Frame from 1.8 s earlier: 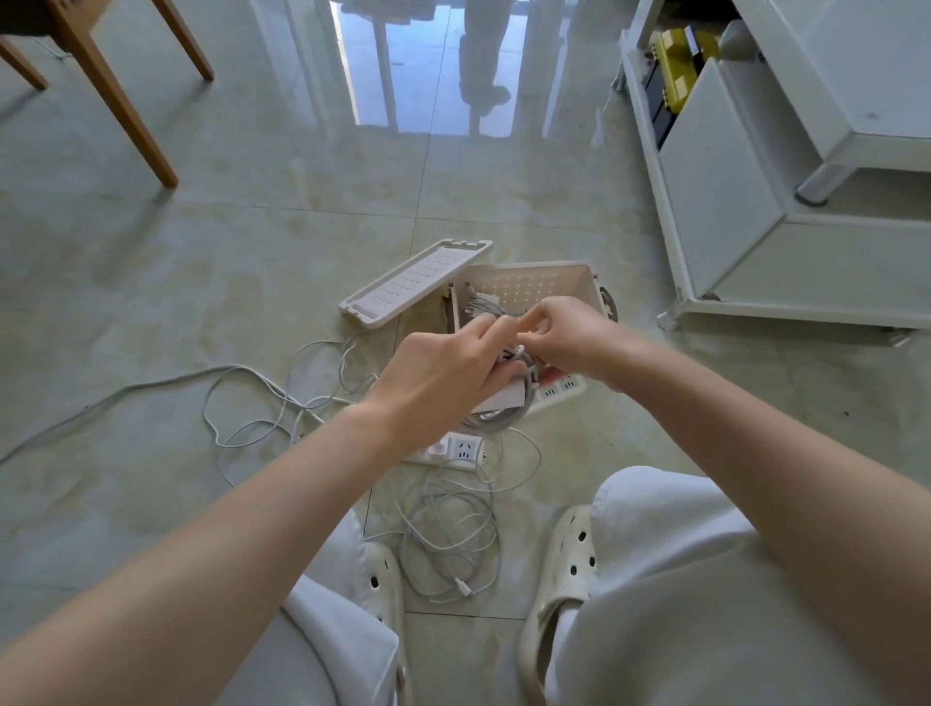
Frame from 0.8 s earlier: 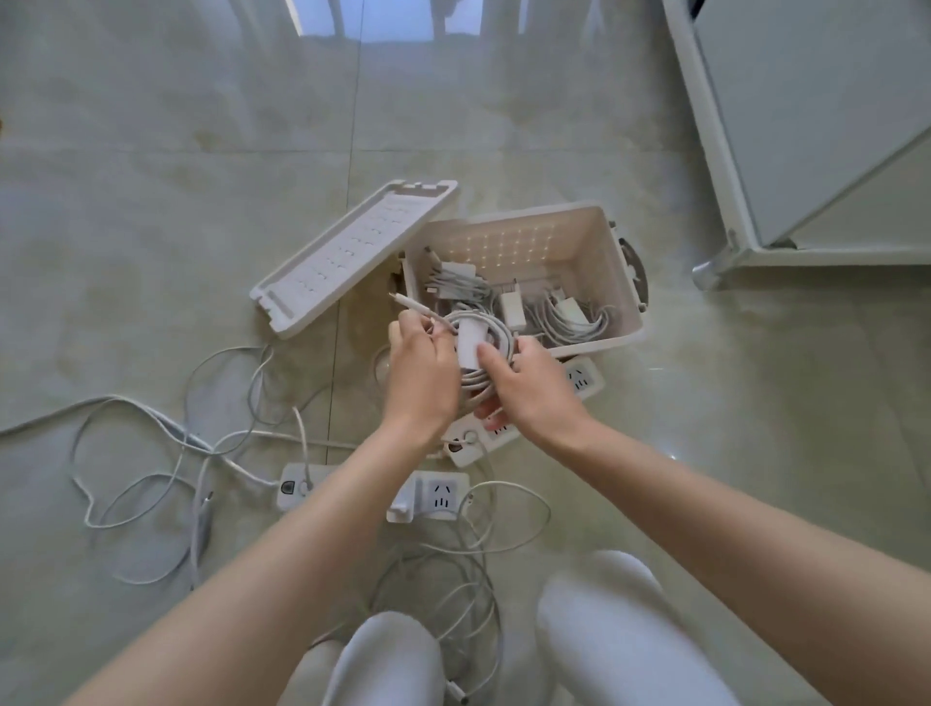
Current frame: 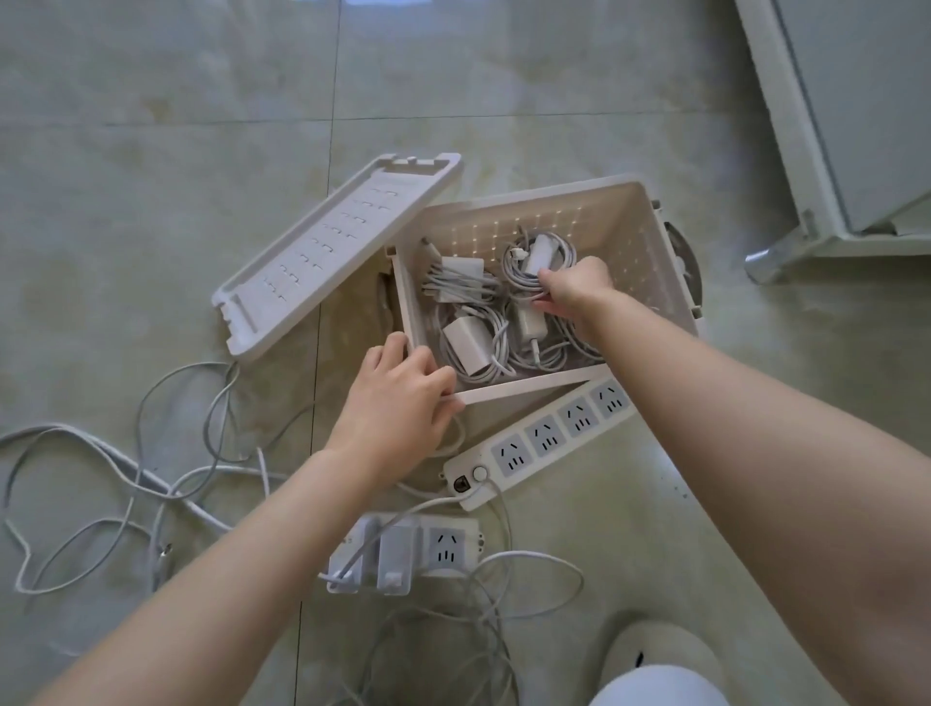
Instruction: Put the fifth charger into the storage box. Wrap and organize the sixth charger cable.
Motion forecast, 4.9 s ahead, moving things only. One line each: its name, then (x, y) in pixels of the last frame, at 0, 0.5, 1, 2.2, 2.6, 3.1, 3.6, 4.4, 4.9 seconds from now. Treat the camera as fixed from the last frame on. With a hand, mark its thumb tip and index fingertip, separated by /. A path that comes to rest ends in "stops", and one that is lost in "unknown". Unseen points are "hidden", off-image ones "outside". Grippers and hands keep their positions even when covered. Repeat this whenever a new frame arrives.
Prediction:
large white charger with long cable: (396, 558) (396, 558) (396, 558) (395, 573) (401, 574) (415, 567) (415, 569) (413, 599) outside
left hand: (452, 406)/(434, 402) (446, 409)/(432, 407) (304, 488)/(319, 488) (352, 562)/(379, 495) (359, 565)/(380, 514) (371, 564)/(379, 511) (370, 550)/(387, 506) (313, 660)/(321, 653) outside
right hand: (542, 273)/(550, 281) (535, 296)/(552, 261) (338, 588)/(334, 577) (367, 555)/(392, 559) (373, 552)/(390, 558) (381, 517)/(411, 513) (385, 552)/(400, 553) (396, 582)/(414, 616) (386, 534)/(324, 514)

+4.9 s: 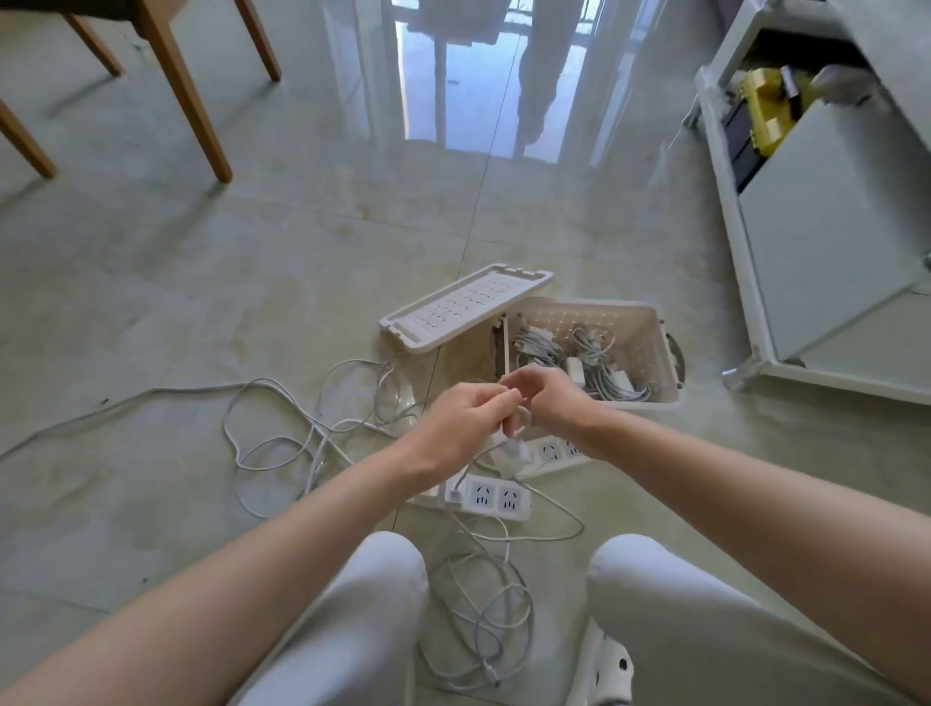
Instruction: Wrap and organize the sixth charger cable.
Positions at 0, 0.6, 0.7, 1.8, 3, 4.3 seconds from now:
large white charger with long cable: (511, 454) (550, 525) (556, 533) (555, 452) (531, 447) (525, 431)
left hand: (520, 389)/(512, 434) (466, 386)/(488, 360) (498, 413)/(496, 380) (573, 418)/(551, 411) (537, 410)/(546, 435) (508, 377)/(522, 410)
right hand: (522, 408)/(497, 396) (553, 430)/(538, 445) (551, 421)/(545, 434) (644, 407)/(621, 443) (514, 543)/(535, 578) (494, 524)/(518, 604)

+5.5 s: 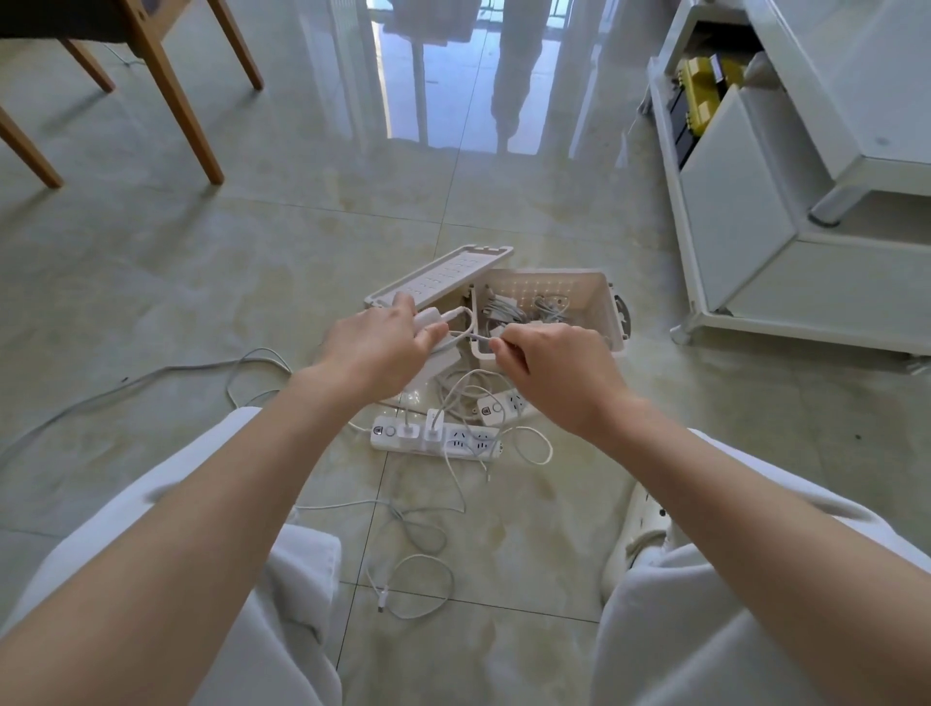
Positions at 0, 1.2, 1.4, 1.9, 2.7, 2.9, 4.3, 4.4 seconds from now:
large white charger with long cable: (432, 344) (446, 325) (457, 336) (457, 413) (459, 325) (459, 320) (481, 363) (474, 383)
left hand: (440, 311)/(411, 312) (418, 306)/(454, 322) (442, 321)/(466, 344) (489, 369)/(454, 401) (439, 283)/(454, 323) (428, 291)/(462, 318) (501, 312)/(491, 351) (507, 331)/(486, 371)
right hand: (494, 333)/(512, 358) (485, 380)/(469, 384) (479, 389)/(470, 396) (499, 367)/(510, 367) (457, 371)/(470, 391) (458, 376)/(470, 394) (480, 383)/(494, 388) (496, 372)/(507, 379)

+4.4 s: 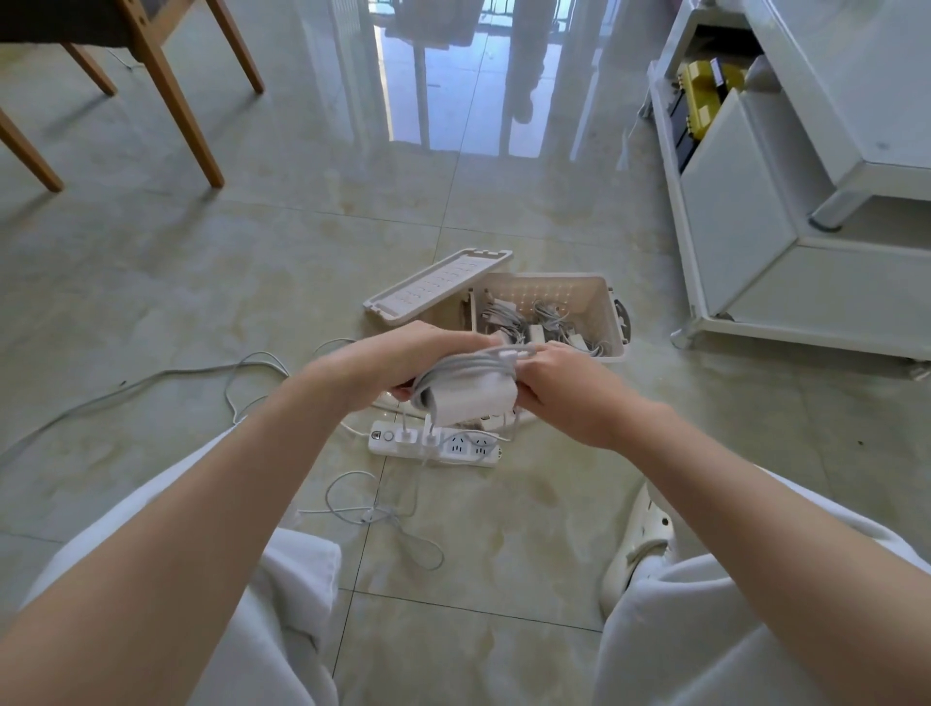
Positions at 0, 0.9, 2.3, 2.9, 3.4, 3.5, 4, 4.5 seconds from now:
large white charger with long cable: (470, 390) (433, 341) (466, 345) (455, 394) (463, 357) (461, 352) (460, 338) (447, 317)
left hand: (502, 339)/(482, 378) (435, 310)/(402, 312) (461, 296)/(459, 345) (486, 349)/(455, 371) (469, 344)/(448, 346) (463, 334)/(442, 334) (446, 296)/(426, 316) (409, 280)/(448, 310)
right hand: (492, 379)/(503, 386) (485, 350)/(483, 365) (480, 392)/(510, 401) (504, 369)/(548, 381) (512, 334)/(535, 356) (516, 325)/(525, 354) (455, 430)/(456, 442) (477, 406)/(468, 426)

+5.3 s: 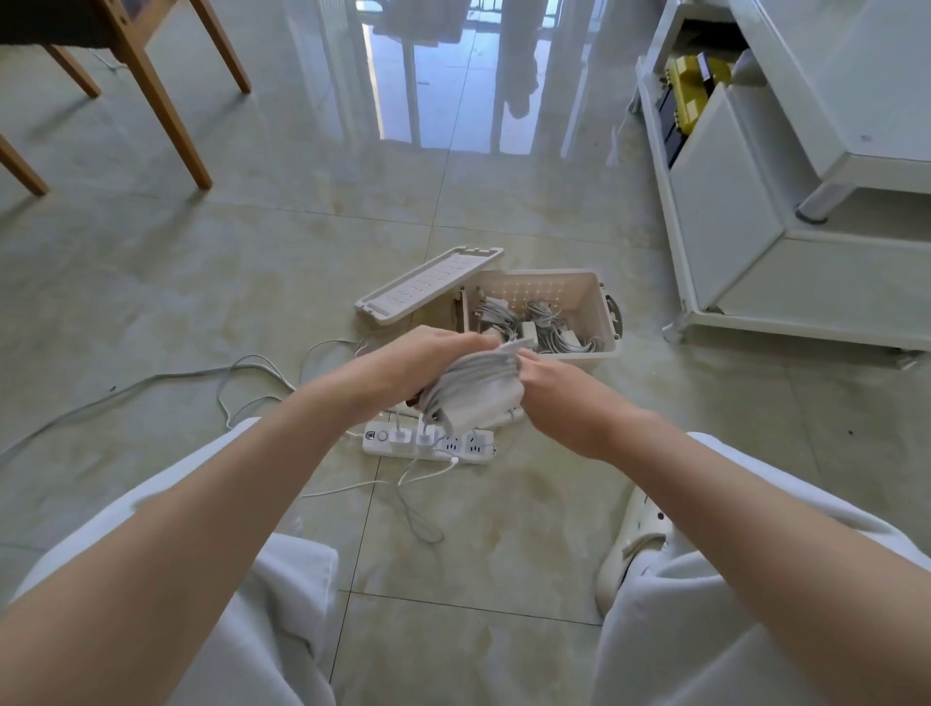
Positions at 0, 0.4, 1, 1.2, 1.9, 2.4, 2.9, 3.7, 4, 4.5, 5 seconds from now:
large white charger with long cable: (477, 390) (443, 403) (441, 367) (436, 337) (443, 330) (451, 408) (416, 419) (442, 349) (434, 333) (449, 330) (434, 369)
left hand: (502, 335)/(499, 370) (484, 357)/(450, 390) (426, 339)/(405, 329) (426, 303)/(404, 319) (429, 311)/(458, 334) (477, 360)/(466, 400) (441, 370)/(404, 409) (422, 300)/(406, 321) (398, 290)/(435, 325) (437, 312)/(473, 325) (453, 321)/(449, 364)
right hand: (537, 391)/(488, 369) (512, 378)/(505, 382) (467, 382)/(476, 390) (448, 414)/(451, 416) (464, 414)/(483, 428) (501, 399)/(478, 396) (502, 368)/(521, 378) (455, 402)/(445, 399) (457, 401)/(457, 410) (459, 411)/(471, 439) (538, 367)/(536, 386)

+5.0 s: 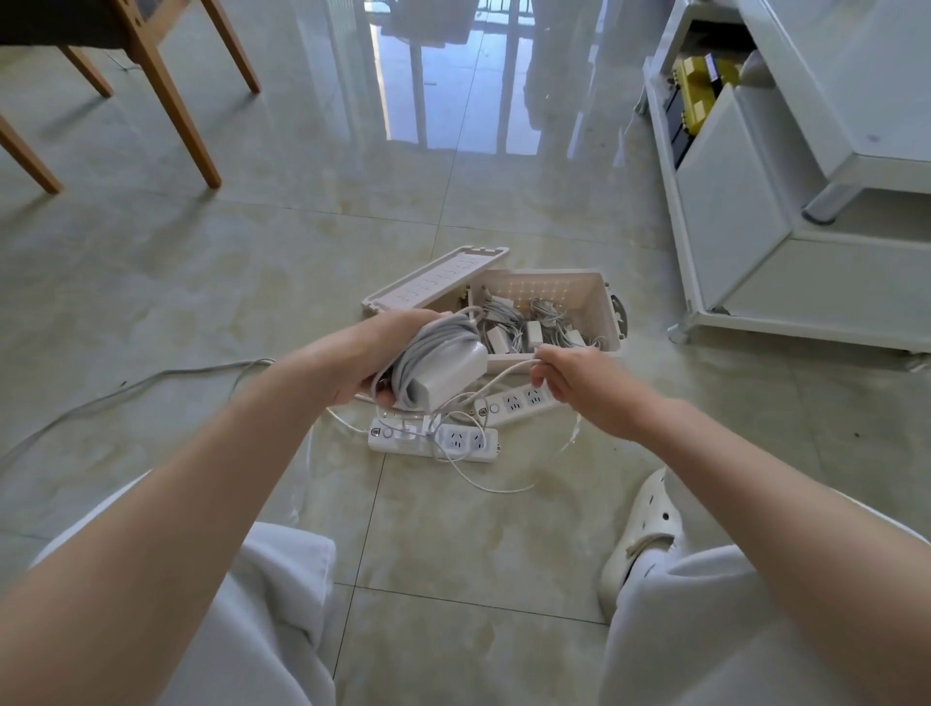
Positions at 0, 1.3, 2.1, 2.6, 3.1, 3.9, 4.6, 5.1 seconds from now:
large white charger with long cable: (441, 364) (446, 334) (454, 334) (449, 325) (466, 358) (431, 327) (455, 340) (440, 322)
left hand: (460, 317)/(455, 360) (423, 299)/(445, 331) (433, 297)/(470, 327) (434, 297)/(475, 304) (440, 287)/(468, 323) (452, 336)/(406, 315) (470, 336)/(426, 344) (452, 306)/(391, 310)
right hand: (543, 364)/(541, 382) (483, 481)/(433, 456) (452, 424)/(437, 426) (481, 368)/(471, 365) (467, 368)/(466, 381) (505, 420)/(469, 405) (443, 399)/(457, 381) (459, 454)/(463, 403)

